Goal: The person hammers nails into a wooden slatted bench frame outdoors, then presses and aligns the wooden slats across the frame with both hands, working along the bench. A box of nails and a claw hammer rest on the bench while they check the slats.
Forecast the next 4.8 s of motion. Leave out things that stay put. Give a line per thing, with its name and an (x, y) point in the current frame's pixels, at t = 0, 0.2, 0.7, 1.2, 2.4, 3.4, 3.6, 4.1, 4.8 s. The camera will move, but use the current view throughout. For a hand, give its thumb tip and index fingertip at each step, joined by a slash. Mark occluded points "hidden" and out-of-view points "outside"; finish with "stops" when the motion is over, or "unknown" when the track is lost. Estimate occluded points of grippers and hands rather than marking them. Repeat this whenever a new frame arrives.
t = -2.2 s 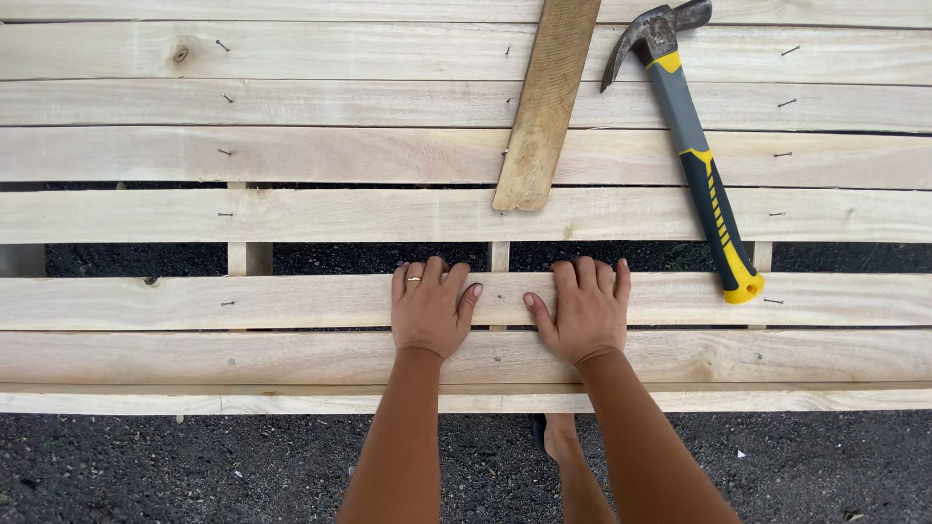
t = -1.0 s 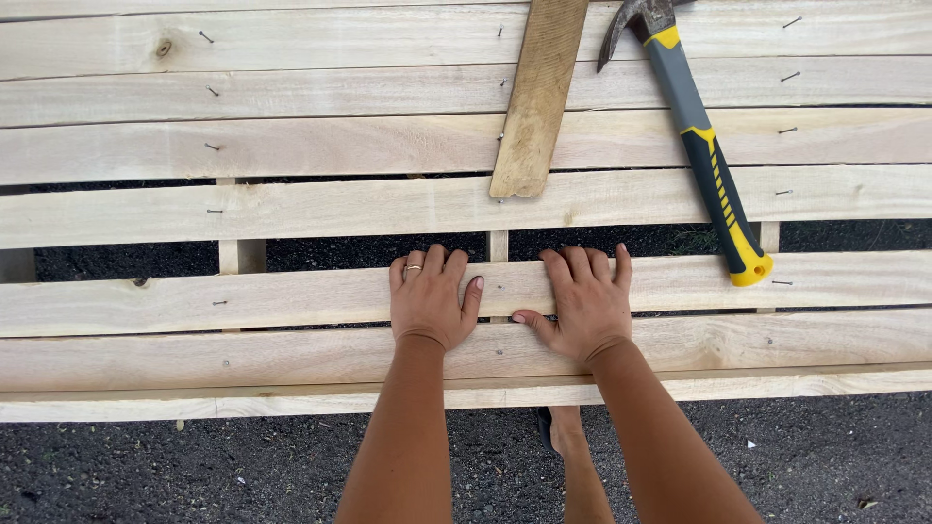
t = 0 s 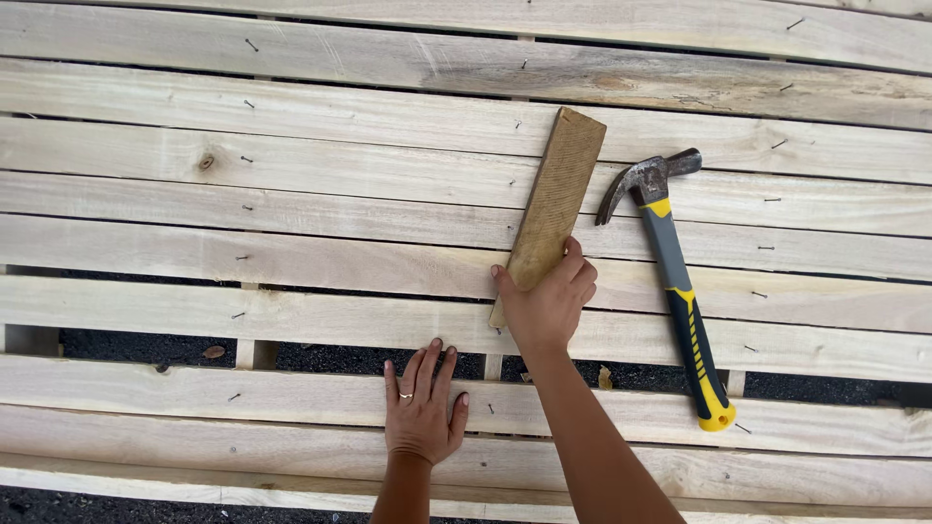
short brown wooden block: (550, 214) (564, 228) (516, 299) outside stops
claw hammer with yellow and black handle: (679, 290) (679, 290) (679, 290) (679, 290) outside outside stops
cream wooden slat: (495, 329) (495, 329) (495, 329) (495, 329) (495, 329) (471, 419) (463, 436) (454, 469) outside
left hand: (462, 395)/(449, 350) (465, 413)/(452, 369) (447, 420)/(444, 391) (387, 449)/(370, 430) (429, 474)/(429, 449) (460, 445)/(431, 381) (452, 452)/(426, 391) (444, 466)/(420, 406) (436, 470)/(411, 420)
right hand: (499, 280)/(571, 250) (503, 284)/(579, 259) (480, 406)/(530, 360) (410, 461)/(413, 423) outside/(625, 502) (491, 466)/(535, 399) (484, 466)/(532, 407) (474, 483)/(524, 425) (464, 499)/(507, 435)

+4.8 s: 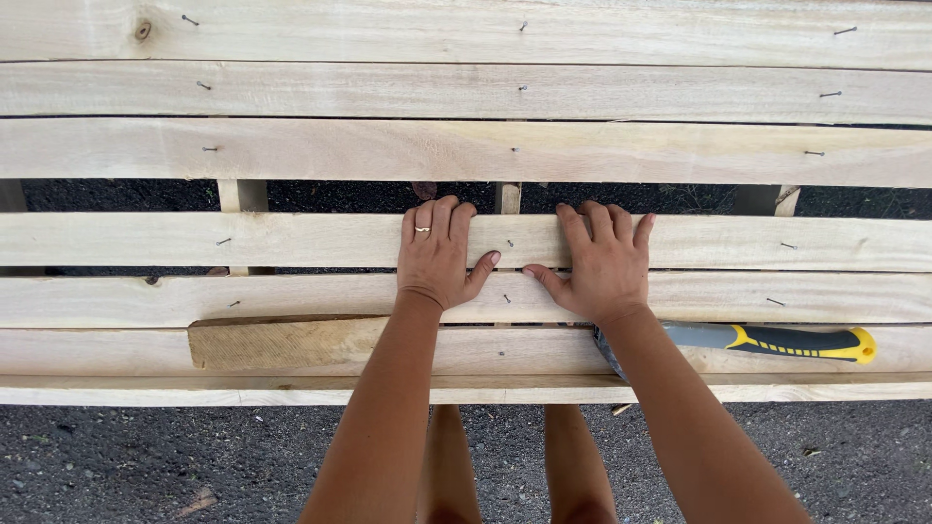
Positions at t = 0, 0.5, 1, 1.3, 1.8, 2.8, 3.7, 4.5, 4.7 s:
pale wooden slat with dark edge knot: (507, 298) (507, 298) (489, 310) (432, 346) stops
cream wooden slat: (510, 242) (505, 248) (439, 290) stops
pinkish wooden slat: (514, 150) (514, 150) (514, 150) (514, 150) (487, 179) (483, 217) (480, 223) (473, 226) (473, 229)
left hand: (495, 253)/(466, 208) (475, 256)/(461, 227) (470, 312)/(460, 276) (459, 193)/(437, 148) (460, 187)/(431, 135) (461, 228)/(427, 185) (433, 194)/(401, 216) (423, 195)/(395, 220) (424, 192)/(395, 217)
right hand: (526, 269)/(565, 207) (521, 279)/(549, 223) (494, 335)/(518, 282) (526, 209)/(554, 161) (509, 220)/(549, 152) (503, 235)/(528, 183) (595, 181)/(617, 224) (588, 178)/(606, 216) (590, 183)/(609, 221)

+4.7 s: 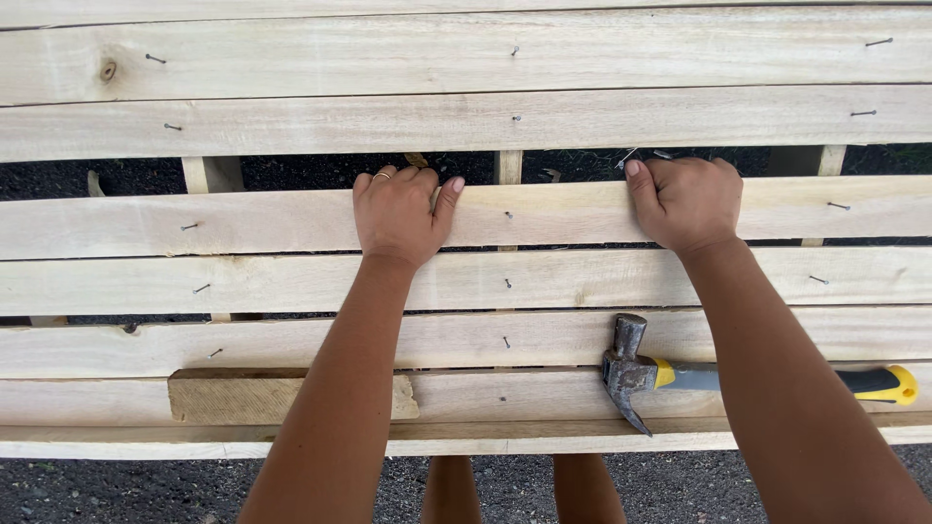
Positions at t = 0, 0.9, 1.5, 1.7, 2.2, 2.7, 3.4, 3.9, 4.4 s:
pinkish wooden slat: (508, 214) (497, 204) (483, 201) (460, 209) stops
narrow pale wooden slat: (515, 119) (515, 119) (515, 119) (515, 119) (483, 112) (475, 132) (475, 142) (471, 130) (456, 113)
left hand: (458, 176)/(428, 205) (449, 167)/(417, 198) (438, 160)/(418, 141) (442, 115)/(418, 71) (443, 141)/(419, 94) (446, 158)/(415, 116) (434, 155)/(406, 131) (432, 155)/(411, 136) (427, 144)/(415, 132)
right hand: (633, 159)/(653, 199) (626, 146)/(645, 191) (536, 191)/(551, 151) (535, 130)/(562, 68) (514, 152)/(556, 88) (501, 162)/(537, 110) (520, 146)/(539, 141) (516, 143)/(541, 143) (518, 127)/(537, 132)

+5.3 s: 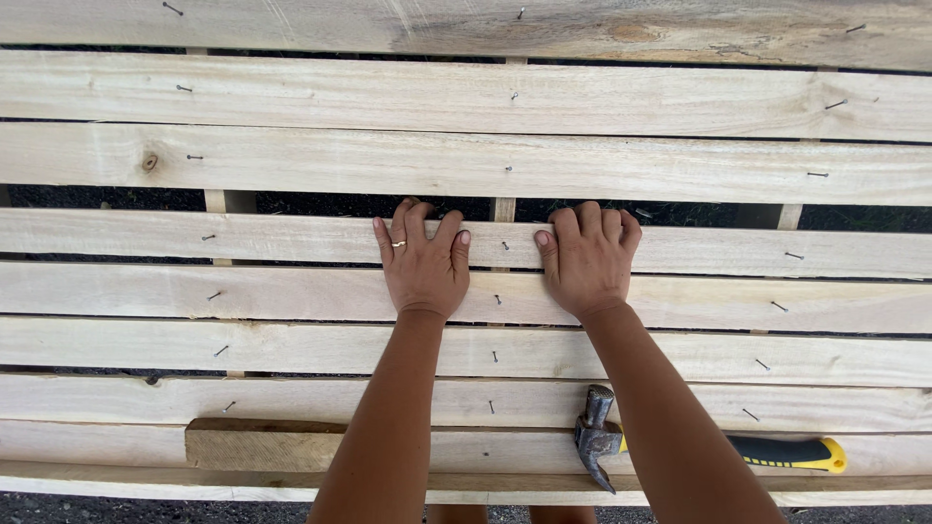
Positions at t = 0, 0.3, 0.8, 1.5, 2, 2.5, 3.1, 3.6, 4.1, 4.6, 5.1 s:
pale wooden slat with round knot: (507, 167) (507, 167) (502, 180) (505, 198) (510, 204) (512, 206) stops
cream wooden slat: (514, 98) (514, 98) (514, 98) (514, 98) (514, 98) (514, 98) (514, 98) (514, 98) (514, 98) (514, 98) (525, 122)
left hand: (464, 233)/(459, 220) (465, 210)/(459, 176) (466, 198)/(456, 165) (469, 205)/(441, 160) (473, 212)/(444, 168) (477, 209)/(443, 164) (478, 203)/(448, 165) (478, 207)/(450, 170) (479, 205)/(449, 167) (477, 206)/(453, 168) (479, 134)/(449, 91)
right hand: (543, 231)/(554, 228) (548, 206)/(558, 183) (547, 193)/(564, 156) (560, 173)/(573, 188) (573, 164)/(577, 193) (564, 162)/(581, 195) (574, 152)/(590, 196) (576, 155)/(589, 197) (577, 161)/(586, 185) (585, 140)/(609, 97) (560, 143)/(596, 89)

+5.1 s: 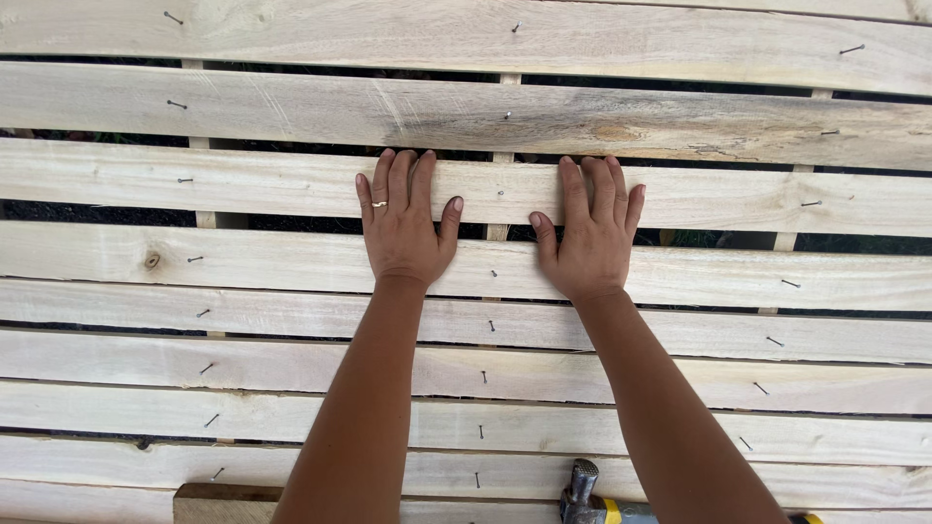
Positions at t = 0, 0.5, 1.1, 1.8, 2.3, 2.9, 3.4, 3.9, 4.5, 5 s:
cream wooden slat: (499, 192) (500, 200) (500, 207) (501, 195) (498, 199) (496, 203) (492, 204) stops
left hand: (457, 199)/(428, 157) (455, 207)/(428, 172) (458, 208)/(439, 177) (466, 212)/(448, 172) (471, 210)/(436, 169) (469, 215)/(433, 176) (461, 211)/(433, 174) stops
right hand: (535, 211)/(570, 160) (533, 217)/(568, 176) (528, 224)/(559, 180) (526, 224)/(550, 182) (508, 230)/(553, 176) (505, 235)/(549, 176) (503, 234)/(545, 179) stops

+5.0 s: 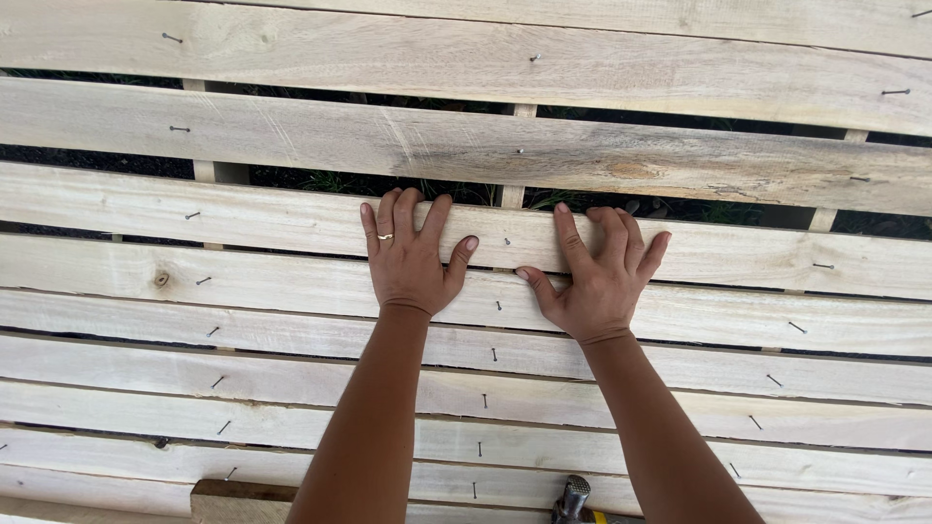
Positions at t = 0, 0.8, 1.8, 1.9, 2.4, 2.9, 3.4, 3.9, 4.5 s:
grey-stained wooden slat: (518, 151) (518, 151) (518, 157) (517, 165) (517, 168) (517, 173) stops
left hand: (474, 238)/(446, 198) (473, 242)/(443, 202) (473, 158)/(446, 112) (472, 163)/(446, 121) (470, 164)/(446, 127) (477, 168)/(446, 132) (472, 169)/(442, 138) stops
right hand: (518, 265)/(560, 209) (540, 257)/(562, 212) (570, 169)/(600, 125) (569, 175)/(599, 132) (569, 174)/(601, 140) (593, 140)/(605, 163) stops

